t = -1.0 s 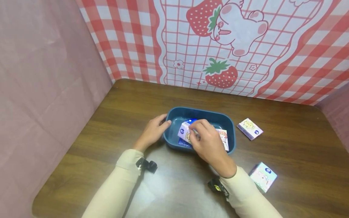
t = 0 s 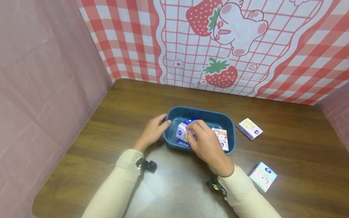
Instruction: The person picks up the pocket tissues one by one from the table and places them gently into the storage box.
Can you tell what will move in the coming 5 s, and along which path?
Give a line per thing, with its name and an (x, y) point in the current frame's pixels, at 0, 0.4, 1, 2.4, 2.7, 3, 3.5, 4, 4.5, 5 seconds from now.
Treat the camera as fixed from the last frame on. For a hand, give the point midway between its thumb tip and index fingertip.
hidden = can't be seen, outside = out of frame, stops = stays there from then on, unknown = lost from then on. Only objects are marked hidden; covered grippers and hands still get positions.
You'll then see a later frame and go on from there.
lavender tissue pack with yellow cartoon: (185, 134) (185, 134) (185, 133) (182, 134) (183, 131) (180, 127) stops
right hand: (189, 130) (189, 131) (189, 131) (191, 129) (192, 129) (192, 129) (191, 130) (192, 130) (195, 132) (200, 136)

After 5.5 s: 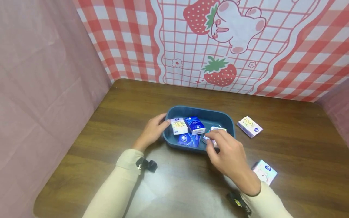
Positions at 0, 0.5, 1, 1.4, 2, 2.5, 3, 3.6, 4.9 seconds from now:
pale green and white tissue pack: (264, 174) (264, 174) (264, 174) (264, 174) (264, 174) (264, 174) (264, 174) (259, 176) (257, 172)
right hand: (209, 138) (220, 142) (228, 145) (237, 146) (247, 148) (250, 151) (253, 154) (256, 159) (252, 157)

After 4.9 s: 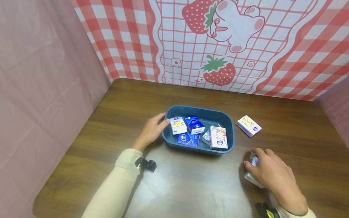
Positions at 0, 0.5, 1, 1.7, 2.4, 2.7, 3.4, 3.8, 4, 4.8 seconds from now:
pale green and white tissue pack: (256, 171) (254, 165) (254, 165) (252, 164) (250, 164) (250, 164) (245, 160) (243, 160) stops
right hand: (251, 156) (250, 155) (250, 155) (250, 157) (248, 153) (248, 153) (242, 149) (241, 148) (240, 147) (240, 145)

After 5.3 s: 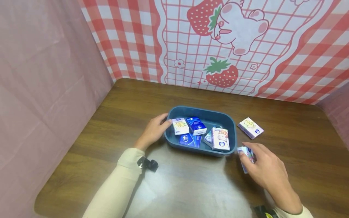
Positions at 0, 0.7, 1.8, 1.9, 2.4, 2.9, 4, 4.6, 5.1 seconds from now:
pale green and white tissue pack: (247, 159) (250, 157) (250, 154) (250, 154) (246, 151) (239, 146) (226, 138) (217, 137) (215, 137)
right hand: (244, 147) (246, 146) (247, 143) (246, 143) (242, 140) (236, 136) (223, 128) (214, 128) (213, 128)

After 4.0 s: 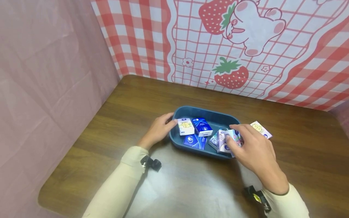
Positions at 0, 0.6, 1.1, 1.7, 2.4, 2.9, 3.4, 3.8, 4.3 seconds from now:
pale green and white tissue pack: (233, 142) (223, 140) (222, 140) (226, 138) (228, 138) stops
right hand: (231, 132) (221, 131) (219, 131) (224, 129) (235, 127) (238, 128) (241, 127) (245, 127) (250, 128)

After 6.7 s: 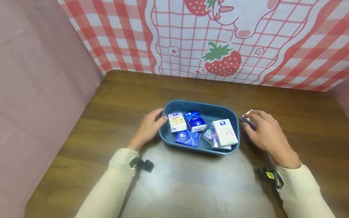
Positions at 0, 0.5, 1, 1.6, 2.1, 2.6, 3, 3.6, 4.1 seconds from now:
lavender tissue pack with yellow cartoon: (250, 119) (253, 122) (255, 123) (255, 129) stops

